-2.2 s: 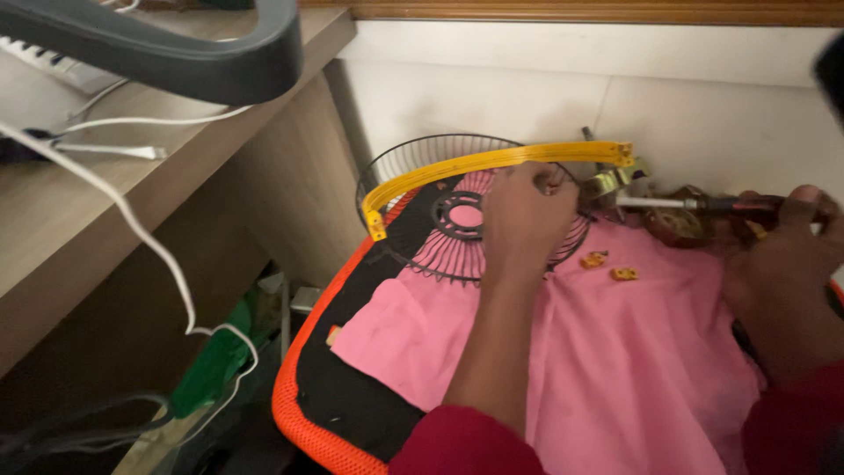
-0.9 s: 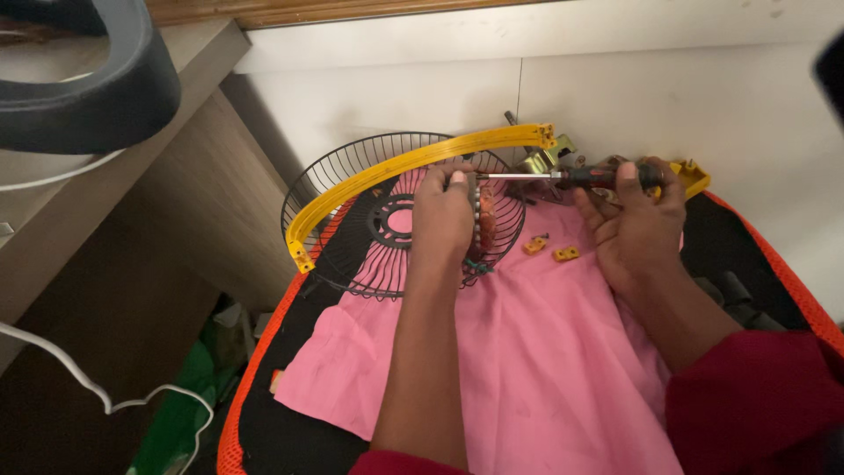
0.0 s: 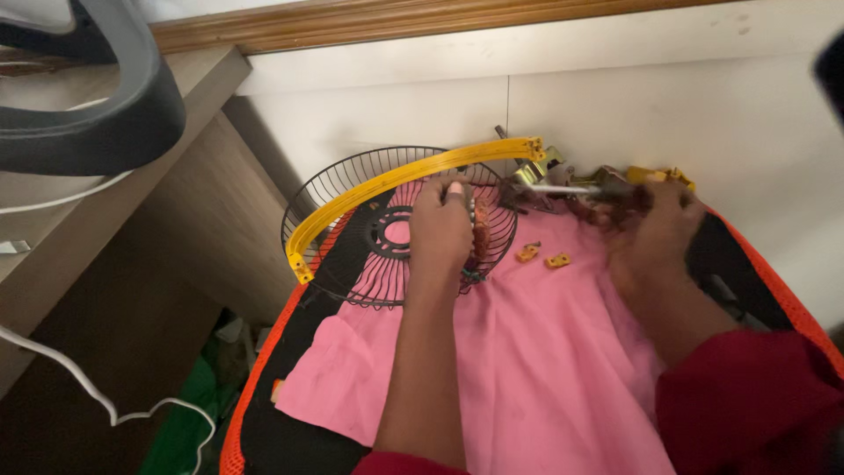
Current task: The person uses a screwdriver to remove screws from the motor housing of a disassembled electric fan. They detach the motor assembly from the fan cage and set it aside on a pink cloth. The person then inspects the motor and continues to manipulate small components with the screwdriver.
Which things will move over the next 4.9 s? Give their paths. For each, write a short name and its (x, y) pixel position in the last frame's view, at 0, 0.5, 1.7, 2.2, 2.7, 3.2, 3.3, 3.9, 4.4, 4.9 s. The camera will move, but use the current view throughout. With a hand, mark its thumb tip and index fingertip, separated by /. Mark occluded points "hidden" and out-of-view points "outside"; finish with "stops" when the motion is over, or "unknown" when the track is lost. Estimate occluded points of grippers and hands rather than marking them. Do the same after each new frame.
black-handled screwdriver: (600, 193) (533, 279) (531, 288) (531, 288) (531, 288) (531, 288) (537, 293) (566, 218) (602, 206) (570, 195)
right hand: (648, 176)/(657, 172) (567, 224)/(569, 225) (487, 191)/(486, 185) (476, 188)/(471, 182) (495, 194)/(487, 187) (568, 235)/(600, 231) (573, 236)/(591, 237) (613, 186)/(629, 170) (659, 184)/(695, 182) (615, 184)/(645, 182)

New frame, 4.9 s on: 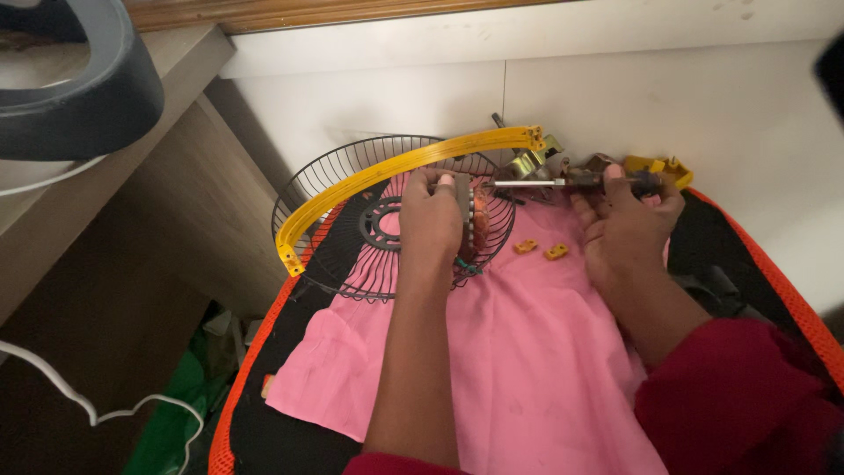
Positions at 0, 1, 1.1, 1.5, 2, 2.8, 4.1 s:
black-handled screwdriver: (571, 182) (567, 181) (566, 181) (565, 182) (555, 168) (556, 165) (550, 173)
right hand: (615, 172)/(645, 169) (611, 176)/(649, 178) (610, 175)/(645, 176) (609, 171)/(644, 173) (600, 170)/(639, 152) (591, 169)/(617, 155) (581, 174)/(624, 155)

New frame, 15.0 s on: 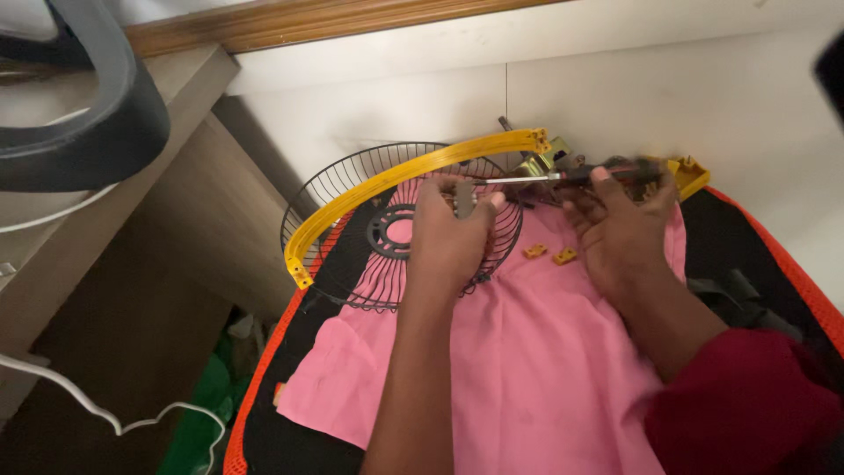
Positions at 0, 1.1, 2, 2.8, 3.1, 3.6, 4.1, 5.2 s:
black-handled screwdriver: (567, 175) (574, 178) (586, 183) (574, 174) (571, 167) (584, 168) (581, 180) (578, 182)
fan motor stator with copper coils: (466, 211) (471, 212) (479, 219) (478, 208) (476, 200) (482, 194) (479, 205) (476, 208)
left hand: (498, 198)/(463, 188) (499, 199)/(460, 170) (507, 209)/(473, 183) (508, 191)/(474, 174) (508, 184)/(473, 171) (509, 181)/(475, 162) (513, 194)/(473, 175) (511, 200)/(472, 182)
right hand: (597, 180)/(643, 159) (606, 181)/(642, 169) (622, 182)/(672, 174) (609, 182)/(655, 166) (614, 176)/(655, 158) (617, 172)/(664, 156) (617, 180)/(664, 159) (611, 184)/(659, 165)

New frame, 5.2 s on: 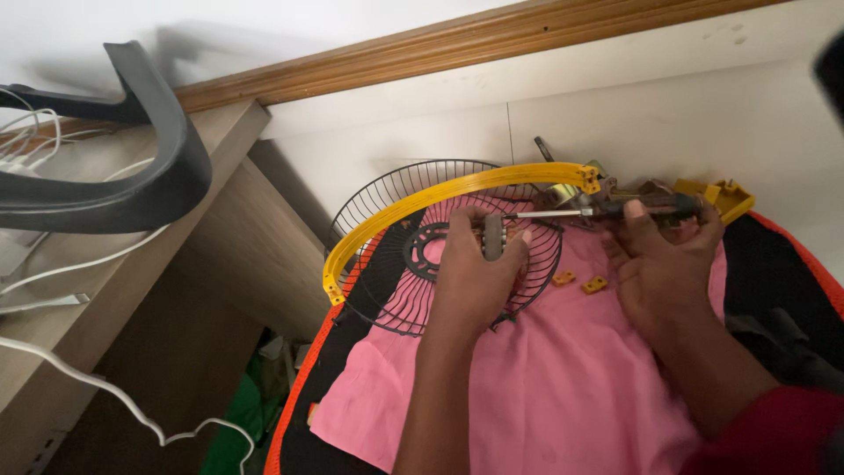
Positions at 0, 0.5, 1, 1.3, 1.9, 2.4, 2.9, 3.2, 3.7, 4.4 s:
right hand: (634, 213)/(685, 191) (632, 213)/(678, 187) (636, 216)/(684, 191) (633, 215)/(674, 195) (634, 210)/(670, 189) (633, 225)/(676, 196) (635, 215)/(665, 196) (634, 216)/(670, 194) (636, 213)/(676, 196) (636, 213)/(677, 192)

